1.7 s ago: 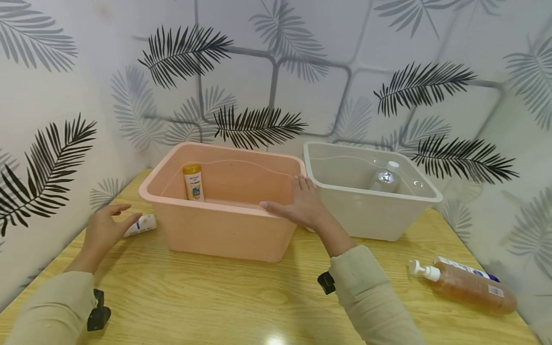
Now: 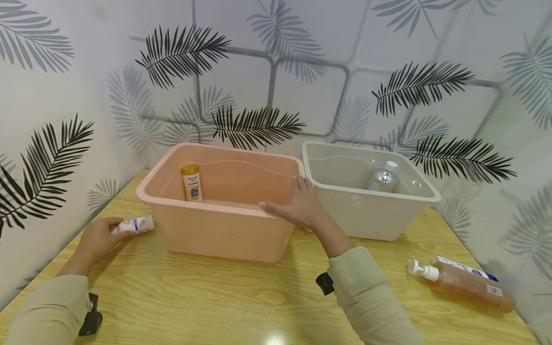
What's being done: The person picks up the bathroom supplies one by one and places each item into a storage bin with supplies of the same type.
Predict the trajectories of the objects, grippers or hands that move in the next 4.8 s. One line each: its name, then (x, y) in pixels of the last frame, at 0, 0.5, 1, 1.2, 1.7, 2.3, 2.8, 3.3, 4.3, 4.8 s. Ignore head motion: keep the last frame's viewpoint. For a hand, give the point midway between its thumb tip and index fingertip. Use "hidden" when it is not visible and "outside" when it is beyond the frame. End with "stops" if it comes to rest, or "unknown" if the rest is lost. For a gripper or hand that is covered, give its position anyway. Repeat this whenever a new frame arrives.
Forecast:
small white bottle with blue label: (134, 226) (132, 227) (132, 228) (132, 227) (133, 228) (134, 226) (136, 226) (130, 219) (120, 206) (116, 198)
left hand: (142, 224) (135, 228) (131, 230) (130, 231) (132, 233) (134, 227) (136, 223) (129, 221) (118, 207) (115, 201)

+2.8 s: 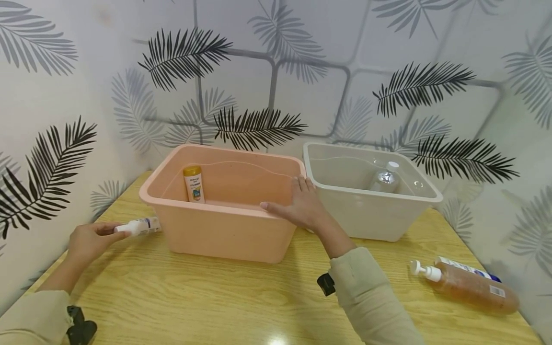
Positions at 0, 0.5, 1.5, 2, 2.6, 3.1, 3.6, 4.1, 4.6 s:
small white bottle with blue label: (139, 227) (133, 220) (123, 207) (119, 199) (115, 185) (110, 174) (109, 166) (122, 164) (138, 164)
left hand: (138, 224) (131, 222) (121, 208) (118, 202) (112, 187) (106, 178) (104, 172) (117, 171) (134, 170)

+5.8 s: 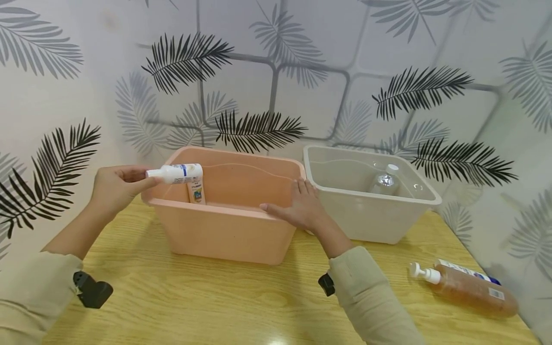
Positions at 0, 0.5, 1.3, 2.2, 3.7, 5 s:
small white bottle with blue label: (177, 173) (188, 181) (197, 196) (194, 198) hidden hidden
left hand: (166, 175) (180, 181) (195, 192) (203, 196) (208, 182) (266, 194)

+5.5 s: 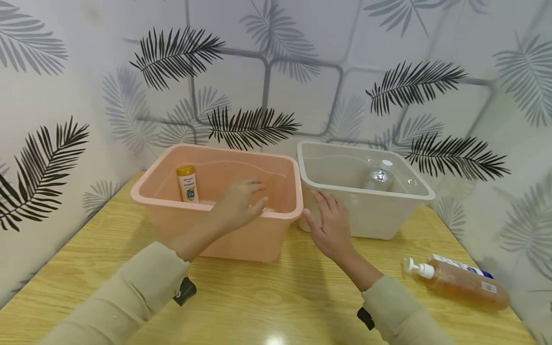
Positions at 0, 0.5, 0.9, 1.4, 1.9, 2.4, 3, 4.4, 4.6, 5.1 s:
left hand: (269, 191) (290, 193) (300, 192) (311, 188) (317, 185) (317, 189) unknown
right hand: (306, 198) (331, 197) (344, 196) (362, 193) (379, 189) (386, 190) (386, 193) (389, 196) stops

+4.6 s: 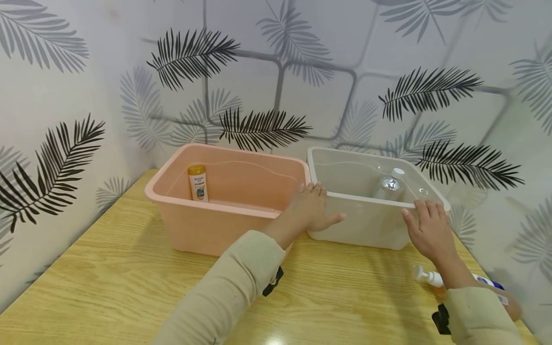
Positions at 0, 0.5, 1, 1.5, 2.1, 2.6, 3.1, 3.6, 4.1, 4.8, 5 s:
white plastic storage bin: (374, 199) (376, 201) (377, 203) (378, 205) (380, 207) stops
left hand: (331, 197) (331, 200) (331, 203) (331, 206) (332, 209) (332, 210) unknown
right hand: (401, 203) (403, 205) (405, 207) (406, 209) (409, 212) (411, 214) stops

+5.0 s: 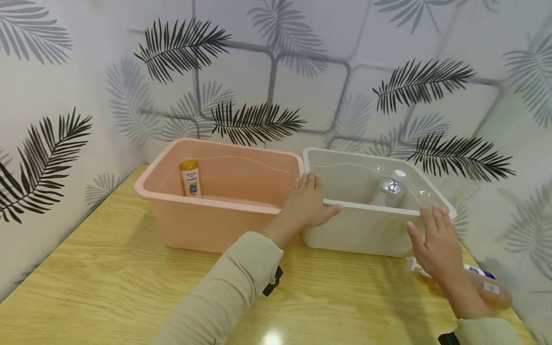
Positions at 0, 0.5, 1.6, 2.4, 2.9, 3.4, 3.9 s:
right hand: (406, 211) (406, 212) (410, 213) (431, 218) (455, 237) (475, 260) (479, 270)

